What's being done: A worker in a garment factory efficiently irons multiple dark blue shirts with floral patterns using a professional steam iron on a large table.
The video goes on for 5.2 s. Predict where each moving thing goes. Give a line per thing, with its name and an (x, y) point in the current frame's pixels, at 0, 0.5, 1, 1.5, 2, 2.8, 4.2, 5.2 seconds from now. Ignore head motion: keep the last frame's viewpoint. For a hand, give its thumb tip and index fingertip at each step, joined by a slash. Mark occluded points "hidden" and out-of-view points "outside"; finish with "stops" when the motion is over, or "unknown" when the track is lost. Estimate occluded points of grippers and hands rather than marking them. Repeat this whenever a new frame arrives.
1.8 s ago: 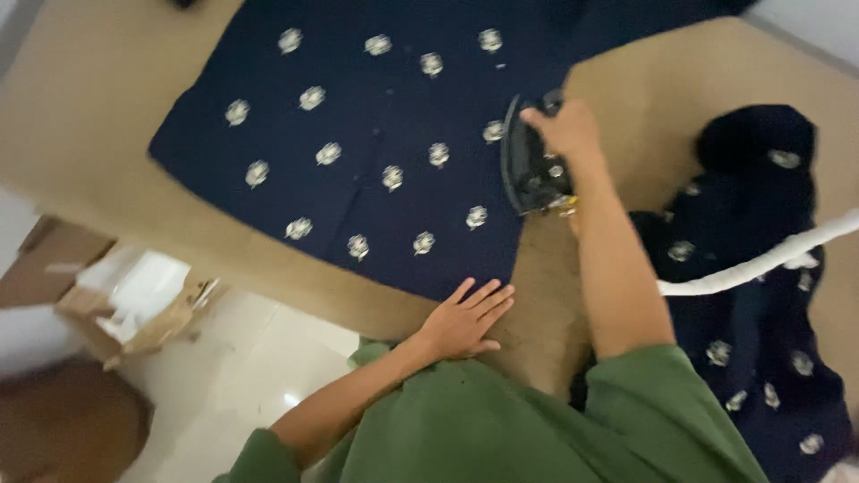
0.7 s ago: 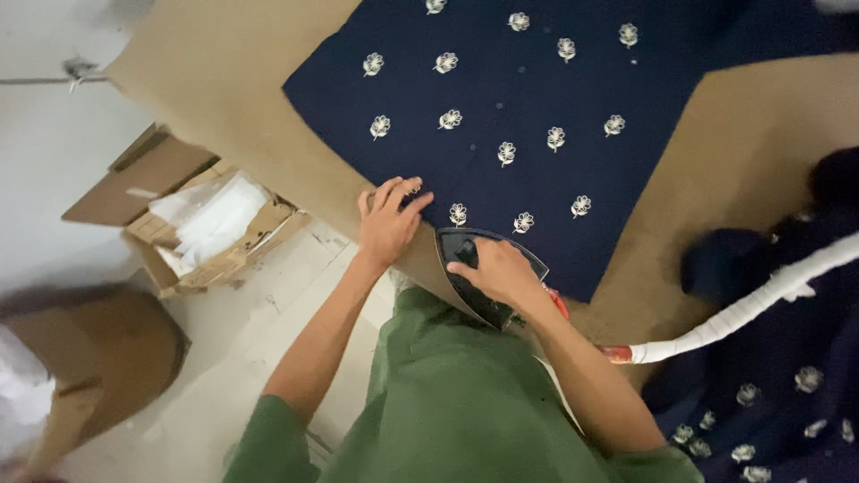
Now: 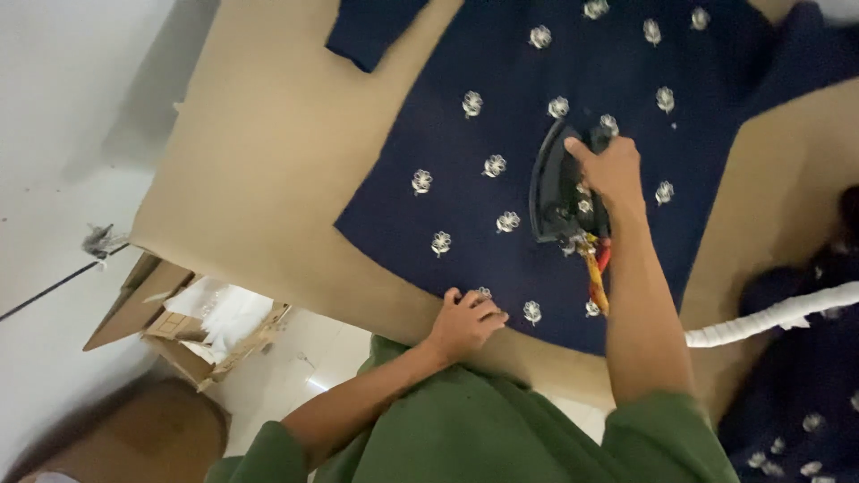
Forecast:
black steam iron: (569, 185) (482, 310) (404, 249) (385, 262) (448, 185) (385, 244) (448, 241) (595, 327)
navy floral shirt: (550, 161) (550, 161) (550, 161) (573, 163) (573, 148) stops
left hand: (506, 323)/(503, 320) (375, 224)/(357, 213) (330, 207)/(309, 192) (493, 2)/outside outside (353, 145)/(344, 155) (447, 156)/(439, 143) (586, 273)/(588, 267)
right hand: (573, 144)/(587, 164) (449, 308)/(480, 291) (350, 245)/(384, 234) (340, 253)/(357, 249) (413, 142)/(447, 154) (339, 213)/(379, 213) (431, 204)/(456, 206) (603, 346)/(605, 336)

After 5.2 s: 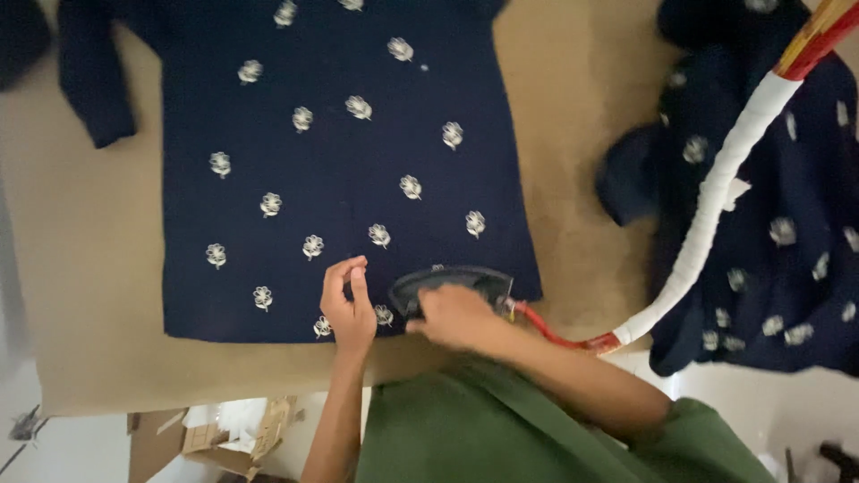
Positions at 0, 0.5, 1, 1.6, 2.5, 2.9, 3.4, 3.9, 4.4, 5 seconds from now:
black steam iron: (451, 295) (579, 228) (616, 206) (616, 206) (616, 206) (616, 206) (616, 206) (616, 206) (616, 206) (606, 225)
navy floral shirt: (342, 154) (342, 154) (348, 152) (332, 306) outside outside outside outside outside hidden
left hand: (353, 271)/(362, 261) (247, 274)/(243, 270) (181, 294)/(170, 300) (209, 355)/(209, 353) outside outside outside outside outside (709, 328)/(720, 315)
right hand: (408, 330)/(432, 310) (564, 208)/(594, 204) (521, 276)/(543, 279) (428, 300)/(437, 287) outside outside outside outside outside outside

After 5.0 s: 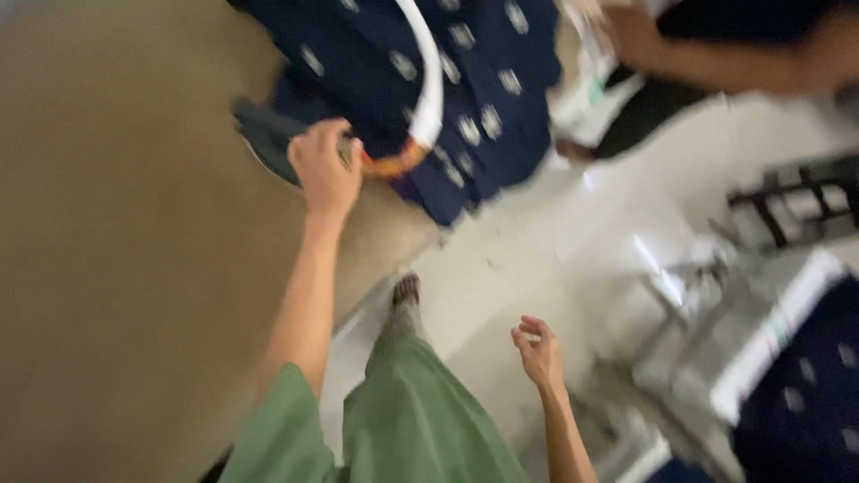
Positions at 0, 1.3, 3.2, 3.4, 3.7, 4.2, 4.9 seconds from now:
black steam iron: (285, 142) outside stops
navy floral shirt: hidden (380, 156) outside outside (61, 482) (43, 461) outside
left hand: (357, 148)/(349, 132) (272, 199)/(265, 207) unknown
right hand: (513, 331)/(522, 321) (339, 250)/(330, 240) (278, 337)/(270, 349) (283, 268)/(289, 256) (285, 213)/(295, 198) (298, 270)/(301, 266) (177, 287)/(163, 285)

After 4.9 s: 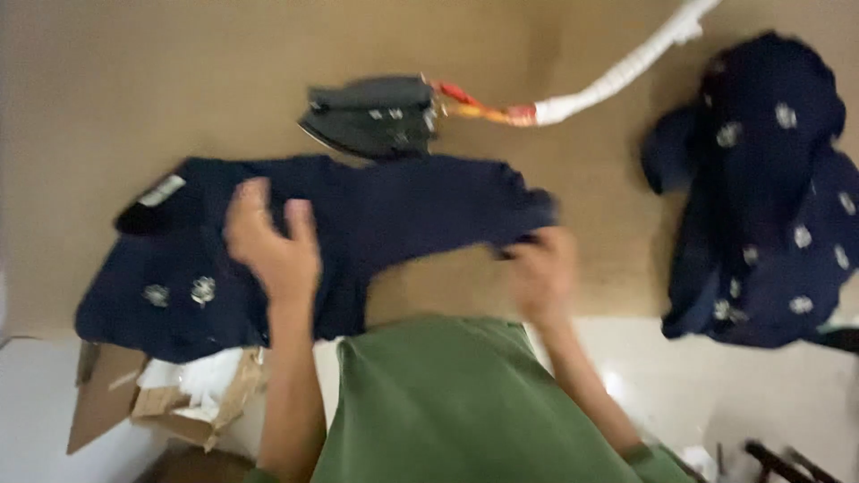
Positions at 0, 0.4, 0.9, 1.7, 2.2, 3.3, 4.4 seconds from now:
navy floral shirt: (289, 248) (291, 249) (291, 253) (290, 254) (289, 256) (283, 255) (313, 254)
left hand: (308, 210)/(273, 196) (433, 282)/(446, 255) (438, 282)/(440, 272) (436, 280)/(453, 274) (436, 284)/(457, 271) (459, 295)/(457, 260) (230, 172)/(231, 187)
right hand: (535, 254)/(533, 246) (447, 304)/(444, 297) (487, 281)/(499, 270) (477, 289)/(467, 278) (502, 269)/(485, 271) (523, 282)/(527, 276) (652, 227)/(655, 222)

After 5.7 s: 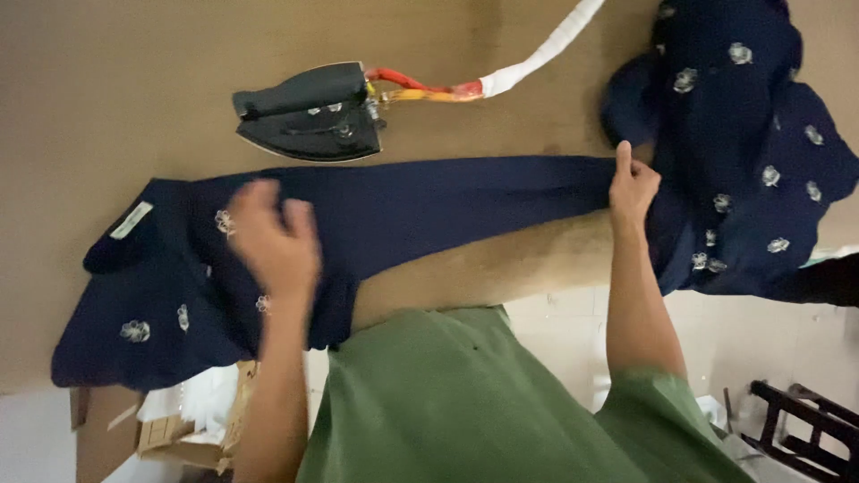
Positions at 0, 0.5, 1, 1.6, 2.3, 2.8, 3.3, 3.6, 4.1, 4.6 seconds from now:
black steam iron: (311, 114) (311, 114) (311, 114) (311, 114) (602, 149) (598, 177) (579, 205) (477, 244) (443, 161) (327, 193)
navy floral shirt: (255, 262) (268, 262) (271, 259) (283, 256) stops
left hand: (290, 199)/(264, 183) (394, 218)/(364, 181) (469, 214)/(453, 171) (473, 205)/(456, 161) (476, 211)/(460, 165) (475, 218)/(458, 176) (365, 276)/(372, 243) (356, 284)/(351, 236) (218, 196)/(164, 191) (194, 198)/(192, 193)
right hand: (618, 148)/(616, 175) (607, 149)/(616, 162) (611, 146)/(624, 167) (314, 83)/(305, 37) (595, 131)/(635, 133) (587, 141)/(604, 151) (566, 228)/(574, 193) (444, 267)/(457, 233) (390, 162)/(429, 146) (261, 207)/(301, 184)

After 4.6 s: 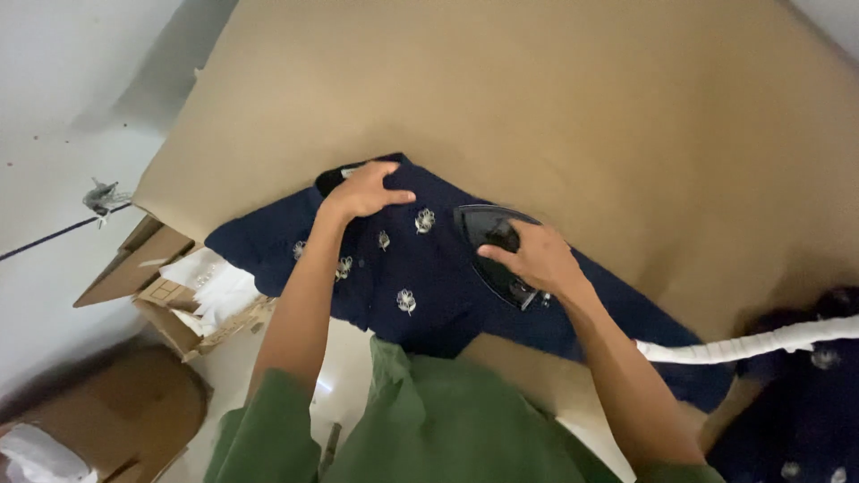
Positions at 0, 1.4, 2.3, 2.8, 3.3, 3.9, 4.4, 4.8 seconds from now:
black steam iron: (505, 255) (690, 376) (651, 180) stops
navy floral shirt: (423, 262) (393, 237) (595, 362) outside outside (643, 388) (636, 383) (634, 367)
left hand: (410, 188)/(402, 177) (294, 202)/(264, 183) (567, 378)/(591, 338) (479, 451)/(480, 449) (373, 342)/(410, 304) (295, 254)/(272, 263) (301, 251)/(318, 230) (334, 204)/(320, 208)
right hand: (476, 248)/(507, 246) (729, 362)/(742, 399) (586, 341)/(584, 334) unknown

